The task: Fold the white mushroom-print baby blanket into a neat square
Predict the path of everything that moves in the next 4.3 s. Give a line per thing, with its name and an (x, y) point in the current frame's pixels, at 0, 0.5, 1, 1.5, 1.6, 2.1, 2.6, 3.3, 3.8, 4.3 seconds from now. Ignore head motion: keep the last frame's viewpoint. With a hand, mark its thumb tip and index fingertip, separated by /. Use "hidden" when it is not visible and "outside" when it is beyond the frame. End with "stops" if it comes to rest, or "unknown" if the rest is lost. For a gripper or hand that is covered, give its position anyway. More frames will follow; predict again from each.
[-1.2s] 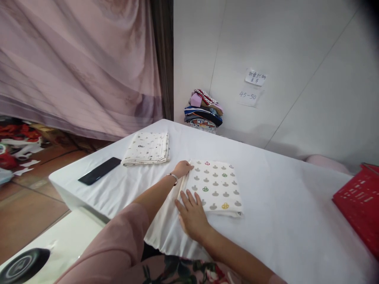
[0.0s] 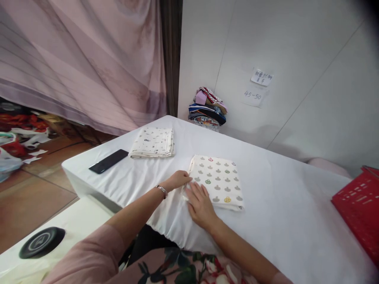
white mushroom-print baby blanket: (213, 181) (213, 179) (212, 179) (213, 179) (213, 179) (227, 183) stops
left hand: (192, 180)/(186, 182) (189, 180)/(187, 183) (187, 183)/(186, 187) (188, 181)/(185, 178) (188, 181)/(186, 178) (219, 212)/(216, 213) (201, 171)/(203, 167) (200, 170)/(203, 170) (203, 172)/(209, 171) (200, 172)/(206, 174)
right hand: (188, 205)/(184, 191) (195, 193)/(190, 181) (189, 178)/(190, 168) (230, 174)/(233, 166) (232, 178)/(238, 170) (246, 168)/(246, 160) (229, 208)/(228, 205) (231, 204)/(228, 207) (228, 206)/(226, 210) (225, 209)/(225, 209)

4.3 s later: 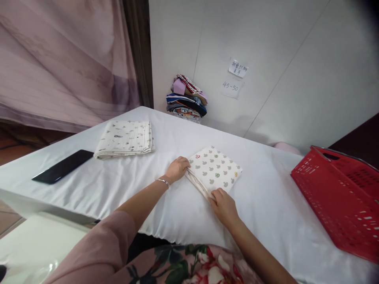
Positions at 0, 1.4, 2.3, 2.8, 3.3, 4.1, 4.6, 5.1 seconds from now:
right hand: (211, 197)/(212, 198) (211, 187)/(210, 190) (209, 192)/(207, 194) (211, 196)/(206, 196) (210, 195)/(207, 198) (205, 184)/(203, 175) (233, 169)/(235, 163) (232, 161)/(234, 155)

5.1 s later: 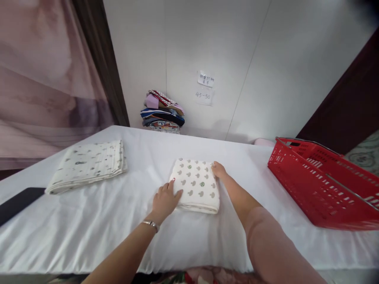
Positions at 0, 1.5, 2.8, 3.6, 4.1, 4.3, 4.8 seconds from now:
left hand: (179, 190)/(173, 180) (187, 180)/(183, 171) (188, 179)/(185, 172) (175, 202)/(182, 197) (177, 204)/(184, 200) (176, 206)/(185, 201) (183, 200)/(187, 196)
right hand: (212, 166)/(213, 159) (202, 170)/(208, 164) (190, 189)/(190, 180) (200, 208)/(194, 202) (201, 208)/(194, 204) (200, 209)/(193, 204) (204, 221)/(193, 208)

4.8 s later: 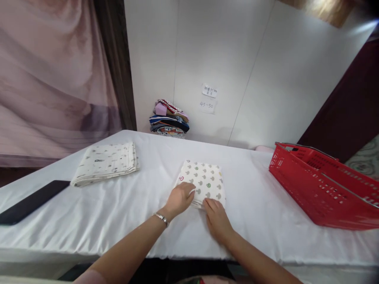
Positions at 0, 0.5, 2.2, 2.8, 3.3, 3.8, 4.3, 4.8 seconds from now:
white mushroom-print baby blanket: (200, 184) (200, 184) (203, 189) (205, 186) (205, 185) (205, 187) (190, 180) (189, 177)
left hand: (193, 194)/(196, 192) (193, 195)/(195, 186) (193, 184)/(189, 176) (200, 191)/(192, 181) (199, 189)/(196, 181) (188, 169)/(184, 164) (167, 171)/(161, 167) (164, 183)/(158, 176)
right hand: (211, 215)/(202, 203) (204, 181)/(208, 170) unknown

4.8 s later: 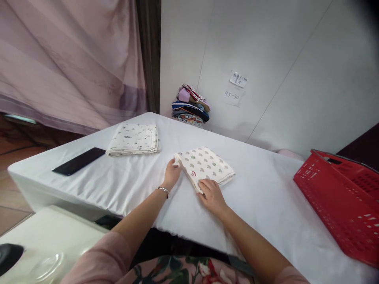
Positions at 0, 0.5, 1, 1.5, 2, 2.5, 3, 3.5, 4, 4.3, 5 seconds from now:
white mushroom-print baby blanket: (205, 167) (205, 170) (205, 170) (205, 169) (206, 169) (205, 169) (203, 170) (201, 169) (201, 174) (207, 173) (207, 176)
left hand: (180, 167)/(175, 160) (184, 175)/(185, 169) (183, 175)/(184, 169) (175, 160)/(173, 152) (176, 159)/(178, 155) (182, 161)/(186, 155) (187, 165)/(190, 160) (202, 183)/(208, 171) (204, 188)/(208, 175) (204, 190)/(207, 178) (198, 202)/(203, 186)
right hand: (199, 193)/(195, 186) (207, 188)/(199, 185) (204, 192)/(198, 190) (209, 192)/(200, 184) (210, 188)/(201, 184) (208, 192)/(199, 187) (206, 164)/(208, 156) (199, 153)/(202, 146) (201, 156)/(202, 150) (220, 164)/(221, 163) (220, 188)/(222, 177)

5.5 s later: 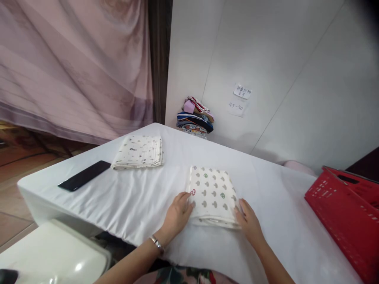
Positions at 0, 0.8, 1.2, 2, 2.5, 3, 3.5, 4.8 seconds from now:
white mushroom-print baby blanket: (212, 195) (212, 194) (212, 193) (213, 193) (212, 194) (209, 196) (213, 196) (207, 177)
left hand: (191, 204)/(193, 195) (190, 206)/(188, 195) (193, 205)/(191, 193) (204, 212)/(205, 214) (206, 194)/(208, 193) (205, 189)/(202, 179) (198, 180)/(192, 178) (219, 204)/(225, 199)
right hand: (237, 210)/(239, 200) (232, 209)/(232, 196) (223, 218)/(219, 206) (226, 219)/(221, 215) (213, 187)/(208, 181) (212, 181)/(216, 174) (226, 184)/(233, 178) (228, 198)/(229, 194)

